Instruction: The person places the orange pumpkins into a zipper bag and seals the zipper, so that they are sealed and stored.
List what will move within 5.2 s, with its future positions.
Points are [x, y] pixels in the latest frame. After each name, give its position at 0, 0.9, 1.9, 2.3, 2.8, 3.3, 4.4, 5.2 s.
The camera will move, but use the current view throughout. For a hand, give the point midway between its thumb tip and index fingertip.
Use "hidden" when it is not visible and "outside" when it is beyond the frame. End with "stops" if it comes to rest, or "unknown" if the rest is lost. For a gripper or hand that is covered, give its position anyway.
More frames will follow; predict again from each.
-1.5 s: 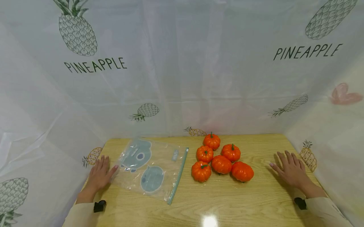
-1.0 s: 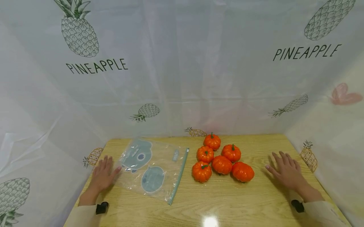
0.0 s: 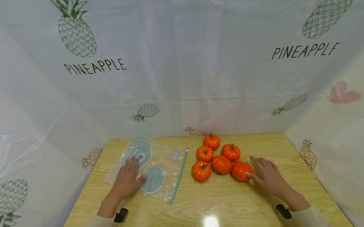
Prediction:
left hand: [141, 169] [171, 189] [175, 193] [174, 193] [174, 192] [172, 198] [166, 192] [165, 183]
right hand: [251, 168] [245, 171] [244, 171] unknown

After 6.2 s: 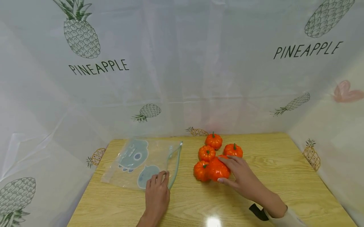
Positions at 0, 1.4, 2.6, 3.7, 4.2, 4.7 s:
small orange pumpkin: [218, 169] [179, 171] [170, 171] [163, 169] stops
right hand: [219, 171] [178, 174] [171, 175] [182, 173] [213, 167] [229, 166]

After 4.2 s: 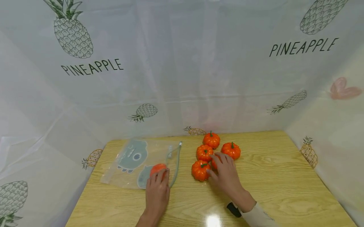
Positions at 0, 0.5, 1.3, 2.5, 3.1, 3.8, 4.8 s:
small orange pumpkin: [217, 161] [221, 163] [222, 163] [196, 166] [177, 170] [170, 170] [162, 171]
right hand: [210, 166] [227, 165] [228, 167] [199, 171] [179, 174] [169, 175] [167, 173]

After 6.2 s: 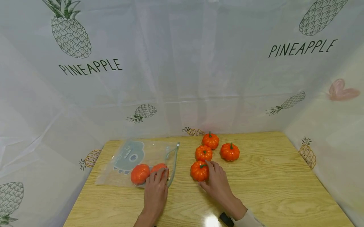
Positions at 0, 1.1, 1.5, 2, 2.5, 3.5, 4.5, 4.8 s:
small orange pumpkin: [200, 171] [196, 172] [185, 171] [175, 171] [168, 172] [161, 171] stops
right hand: [203, 175] [200, 176] [189, 174] [177, 175] [169, 176] [169, 177] [202, 161] [208, 158]

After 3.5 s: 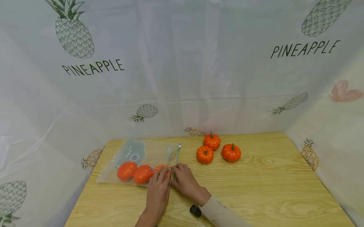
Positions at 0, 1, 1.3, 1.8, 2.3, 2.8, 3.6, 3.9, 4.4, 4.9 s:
small orange pumpkin: [205, 155] [205, 155] [205, 155] [205, 155] [204, 155] [202, 156] [186, 162] [180, 162] [176, 161] [176, 161]
right hand: [170, 178] [203, 161] [209, 159] [208, 158] [207, 157] [205, 159] [189, 164] [182, 165] [177, 163] [176, 163]

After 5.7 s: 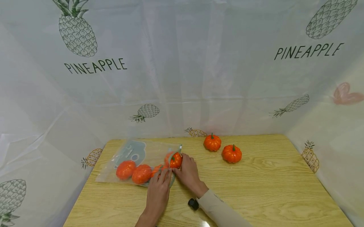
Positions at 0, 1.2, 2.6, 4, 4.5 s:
small orange pumpkin: [231, 154] [231, 154] [232, 154] [218, 157] [193, 164]
right hand: [177, 163] [180, 166] [238, 156] [222, 161] [197, 167]

